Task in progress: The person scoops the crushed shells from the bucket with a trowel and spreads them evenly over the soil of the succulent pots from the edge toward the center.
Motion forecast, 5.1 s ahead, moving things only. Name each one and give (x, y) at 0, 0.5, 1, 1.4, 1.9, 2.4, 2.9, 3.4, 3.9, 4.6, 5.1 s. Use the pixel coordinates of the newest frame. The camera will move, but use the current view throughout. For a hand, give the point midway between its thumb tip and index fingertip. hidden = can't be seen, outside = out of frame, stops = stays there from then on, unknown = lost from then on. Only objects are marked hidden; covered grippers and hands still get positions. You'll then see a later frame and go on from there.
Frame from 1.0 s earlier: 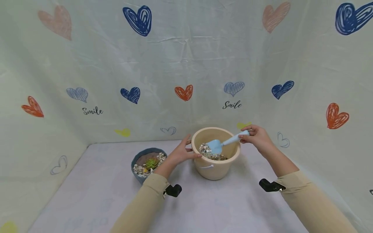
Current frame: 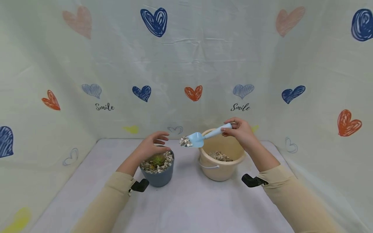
light blue trowel: (206, 137) (185, 141) (170, 145) (167, 147) (165, 147) (164, 147) (164, 146) (164, 146) (165, 146) (166, 147) (176, 145)
left hand: (167, 142) (150, 145) (142, 156) (146, 158) (147, 159) (148, 159) (148, 160) (149, 161) (149, 162) stops
right hand: (222, 127) (199, 131) (182, 134) (175, 135) (173, 134) (170, 134) (168, 133) (168, 133) (168, 133) (167, 136) (183, 136)

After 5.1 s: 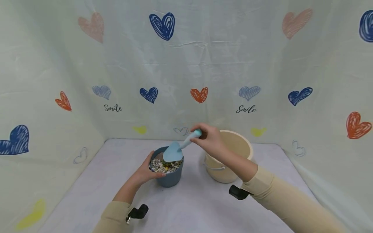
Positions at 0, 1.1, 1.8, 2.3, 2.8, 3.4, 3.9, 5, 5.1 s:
light blue trowel: (182, 146) (237, 146) (238, 148) (235, 150) (236, 152) (234, 155) stops
left hand: (156, 164) (203, 155) (213, 148) stops
right hand: (189, 137) (256, 143) (250, 145) (242, 143) (241, 143) (238, 149) (238, 153) (237, 147) (238, 145)

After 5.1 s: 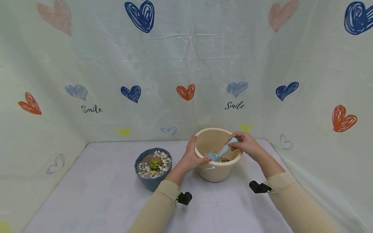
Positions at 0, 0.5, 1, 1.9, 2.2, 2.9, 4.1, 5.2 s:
light blue trowel: (222, 153) (223, 151) (225, 150) (227, 145) (217, 141) (179, 146) (162, 150) (160, 148)
left hand: (202, 147) (202, 147) (201, 148) (197, 149) (186, 146) (146, 150) (144, 162) unknown
right hand: (228, 144) (232, 138) (236, 138) (245, 134) (236, 129) (193, 134) (172, 136) (164, 135)

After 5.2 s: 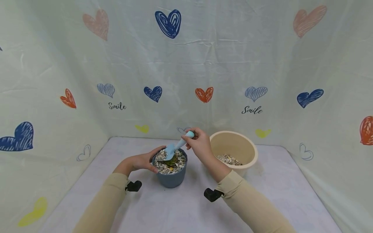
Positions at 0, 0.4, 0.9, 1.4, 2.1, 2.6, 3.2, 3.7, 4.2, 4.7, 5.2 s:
light blue trowel: (177, 146) (176, 146) (175, 146) (175, 145) (177, 144) (180, 142) (201, 139) (230, 139) (240, 151) (235, 157) (235, 159)
right hand: (181, 134) (179, 134) (178, 133) (177, 133) (179, 131) (183, 129) (208, 128) (245, 132) (249, 145) (238, 154) (239, 156)

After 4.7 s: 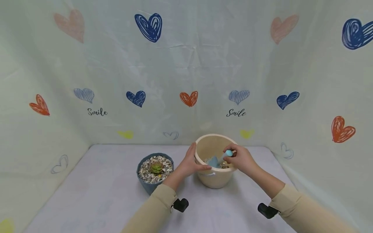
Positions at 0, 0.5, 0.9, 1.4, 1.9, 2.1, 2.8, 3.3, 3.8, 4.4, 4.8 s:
light blue trowel: (221, 160) (220, 162) (221, 161) (221, 161) (221, 159) (222, 159) (225, 155) (224, 146) (208, 143) (185, 147) (176, 152)
left hand: (201, 154) (201, 155) (201, 154) (201, 154) (201, 154) (201, 154) (198, 155) (190, 149) (171, 147) (148, 152) (143, 165)
right hand: (223, 157) (225, 159) (225, 157) (227, 154) (232, 152) (234, 151) (241, 148) (242, 139) (225, 134) (200, 138) (189, 143)

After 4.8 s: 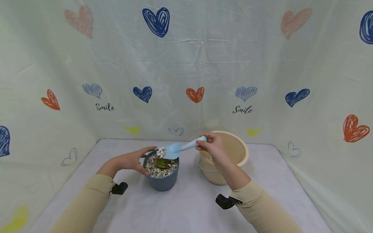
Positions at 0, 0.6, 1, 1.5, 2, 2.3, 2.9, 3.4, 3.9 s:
light blue trowel: (182, 148) (176, 150) (173, 149) (169, 149) (169, 149) (169, 148) (173, 146) (180, 145) (198, 142)
right hand: (196, 140) (186, 141) (180, 139) (174, 139) (172, 139) (173, 137) (177, 136) (186, 135) (211, 134)

